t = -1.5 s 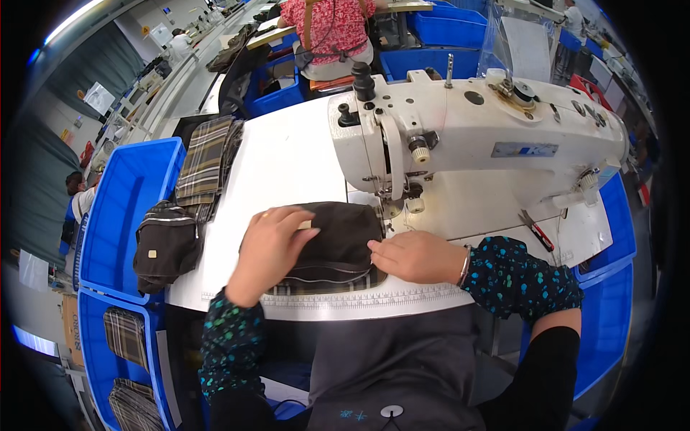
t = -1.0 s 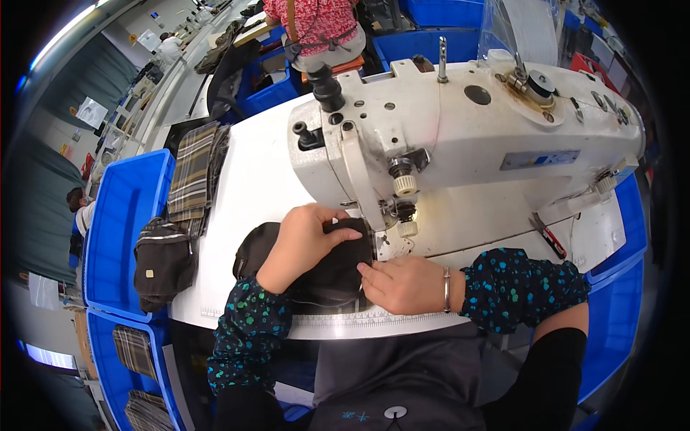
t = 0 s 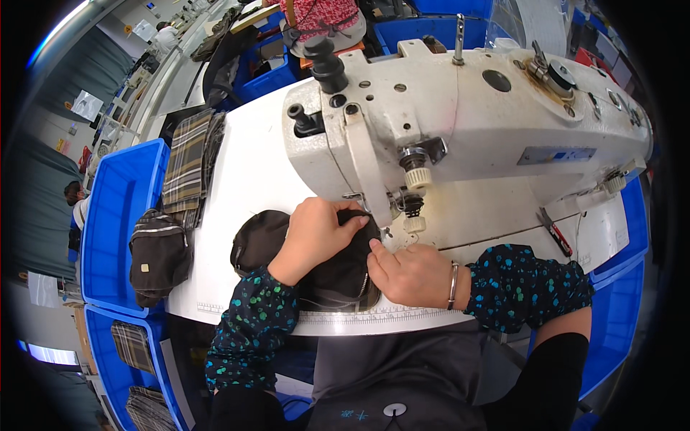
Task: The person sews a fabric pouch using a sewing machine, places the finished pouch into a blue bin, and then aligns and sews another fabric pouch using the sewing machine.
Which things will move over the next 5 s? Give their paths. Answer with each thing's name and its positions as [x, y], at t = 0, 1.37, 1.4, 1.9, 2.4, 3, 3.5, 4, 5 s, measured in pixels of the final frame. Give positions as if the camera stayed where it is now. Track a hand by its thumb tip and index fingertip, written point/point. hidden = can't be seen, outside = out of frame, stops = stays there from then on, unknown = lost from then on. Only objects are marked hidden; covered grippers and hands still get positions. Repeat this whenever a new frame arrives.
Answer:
dark brown zippered fabric pouch: [310, 260] [310, 251] [310, 250] [312, 244] [309, 237] [309, 239] [308, 227] [301, 215] [298, 219]
left hand: [359, 219]/[353, 210] [366, 208]/[354, 201] [366, 206]/[354, 199] [362, 199]/[360, 190] [372, 272]/[371, 246] [373, 264]/[382, 248] [375, 244]/[379, 231] [367, 234]/[368, 227] [360, 249]/[377, 230]
right hand: [384, 274]/[379, 257] [390, 261]/[382, 245] [391, 259]/[382, 242] [394, 253]/[384, 236] [391, 250]/[385, 234] [393, 288]/[385, 272] [390, 273]/[383, 257] [389, 258]/[385, 243] [386, 272]/[376, 256]

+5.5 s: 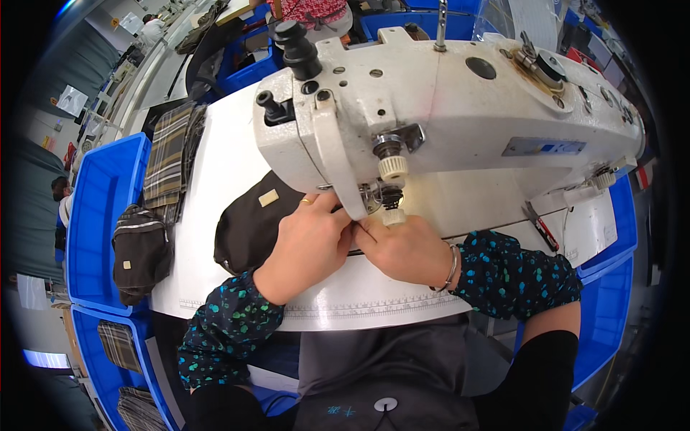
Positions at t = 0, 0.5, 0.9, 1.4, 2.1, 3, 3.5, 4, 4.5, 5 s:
dark brown zippered fabric pouch: [276, 219] [289, 243] [286, 240] [282, 231] [308, 261] [311, 255] [313, 265] [312, 262] [312, 250] [312, 249]
left hand: [343, 230]/[353, 208] [352, 235]/[355, 207] [348, 232]/[353, 205] [339, 239]/[352, 206] [352, 242]/[350, 218] [313, 218]/[326, 203] [343, 259]/[356, 237] [344, 264]/[364, 239] [345, 263]/[359, 246] [344, 267]/[360, 252]
right hand: [370, 244]/[372, 240] [372, 240]/[375, 236] [370, 244]/[370, 238] [365, 249]/[355, 238] [370, 243]/[370, 236] [371, 274]/[360, 264] [374, 305]/[383, 291] [376, 294]/[372, 277] [371, 294]/[371, 273] [378, 291]/[378, 276]

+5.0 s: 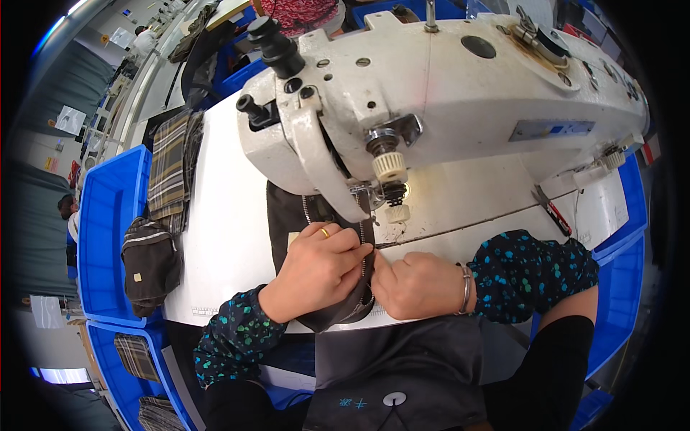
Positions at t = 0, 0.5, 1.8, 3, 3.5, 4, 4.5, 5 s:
dark brown zippered fabric pouch: [320, 249] [317, 222] [311, 209] [314, 210] [313, 211] [315, 213] [310, 196] [306, 196]
left hand: [354, 265]/[368, 249] [353, 225]/[366, 212] [364, 262]/[368, 234] [358, 249]/[369, 240] [350, 268]/[362, 249] [356, 271]/[371, 252] [358, 235]/[366, 216] [331, 230]/[343, 208]
right hand: [390, 287]/[389, 272] [388, 258]/[384, 239] [383, 250]/[383, 246] [386, 241]/[384, 232] [386, 285]/[374, 261] [389, 294]/[380, 272] [381, 258]/[375, 237] [378, 247]/[366, 227]

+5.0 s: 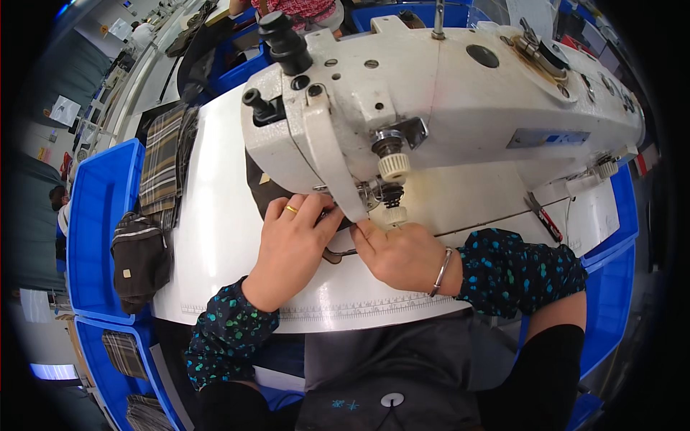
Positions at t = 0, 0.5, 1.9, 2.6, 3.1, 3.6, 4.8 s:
dark brown zippered fabric pouch: [300, 196] [296, 199] [281, 209] [286, 218] [281, 207] [281, 210] [283, 225]
left hand: [324, 231]/[336, 209] [332, 245]/[348, 222] [360, 244]/[349, 217] [279, 179]/[276, 170] [329, 244]/[353, 205] [341, 247]/[357, 206] [342, 241]/[348, 217]
right hand: [370, 249]/[359, 229] [370, 253]/[364, 237] [377, 238]/[376, 233] [370, 254]/[356, 243] [373, 253]/[361, 240] [372, 255]/[366, 246] [362, 268]/[357, 248]

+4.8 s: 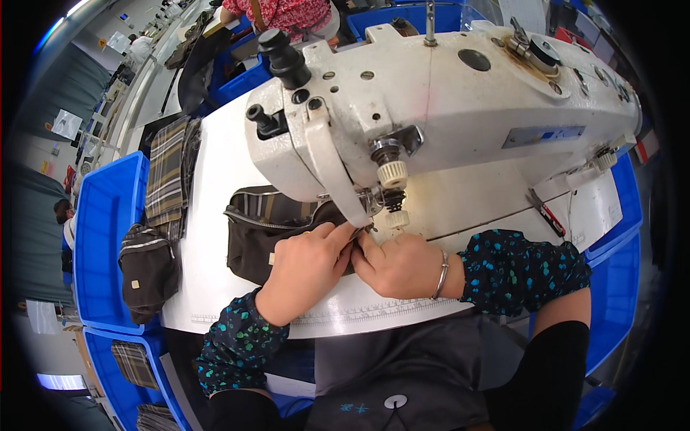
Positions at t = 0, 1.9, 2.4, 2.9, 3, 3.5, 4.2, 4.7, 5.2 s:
dark brown zippered fabric pouch: [289, 232] [290, 232] [289, 224] [289, 231] [292, 230] [287, 222] [285, 219] stops
left hand: [347, 246]/[353, 221] [358, 235]/[363, 211] [346, 237]/[354, 210] [345, 248]/[363, 230] [350, 248]/[367, 231] [347, 237]/[364, 218] [345, 234]/[357, 220] [343, 232]/[357, 215] [340, 220]/[349, 205]
right hand: [368, 271]/[363, 252] [379, 254]/[378, 243] [384, 251]/[374, 234] [381, 263]/[379, 248] [384, 273]/[377, 253] [382, 260]/[373, 243] stops

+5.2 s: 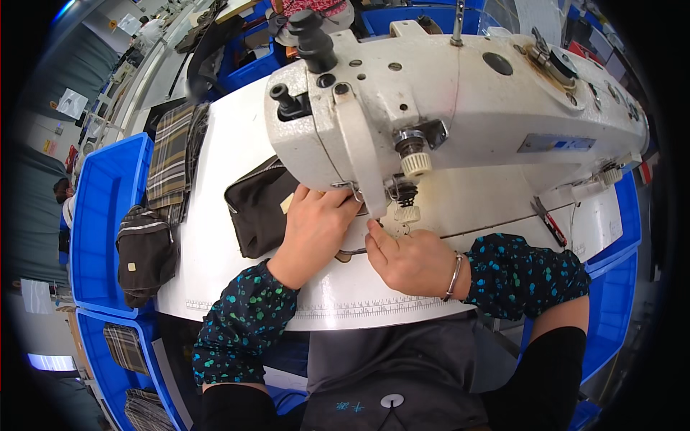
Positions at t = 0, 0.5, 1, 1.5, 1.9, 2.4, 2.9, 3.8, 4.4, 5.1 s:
dark brown zippered fabric pouch: [288, 206] [306, 250] [326, 266] [326, 266] [328, 268] [335, 273] [329, 251] [329, 246] [324, 203] [323, 201]
left hand: [346, 213]/[356, 199] [337, 219]/[356, 206] [356, 223]/[357, 203] [360, 228]/[360, 202] [351, 231]/[363, 213] [372, 245]/[374, 231] [367, 239]/[365, 216] [358, 280]/[374, 254] [354, 220]/[368, 200] [349, 256]/[358, 233]
right hand: [382, 258]/[375, 239] [376, 257]/[368, 239] [375, 255]/[363, 238] [376, 266]/[365, 249] [380, 276]/[371, 257] [390, 281]/[382, 260] [383, 284]/[379, 266] [396, 307]/[402, 292] [392, 247]/[386, 231] [381, 278]/[373, 266]

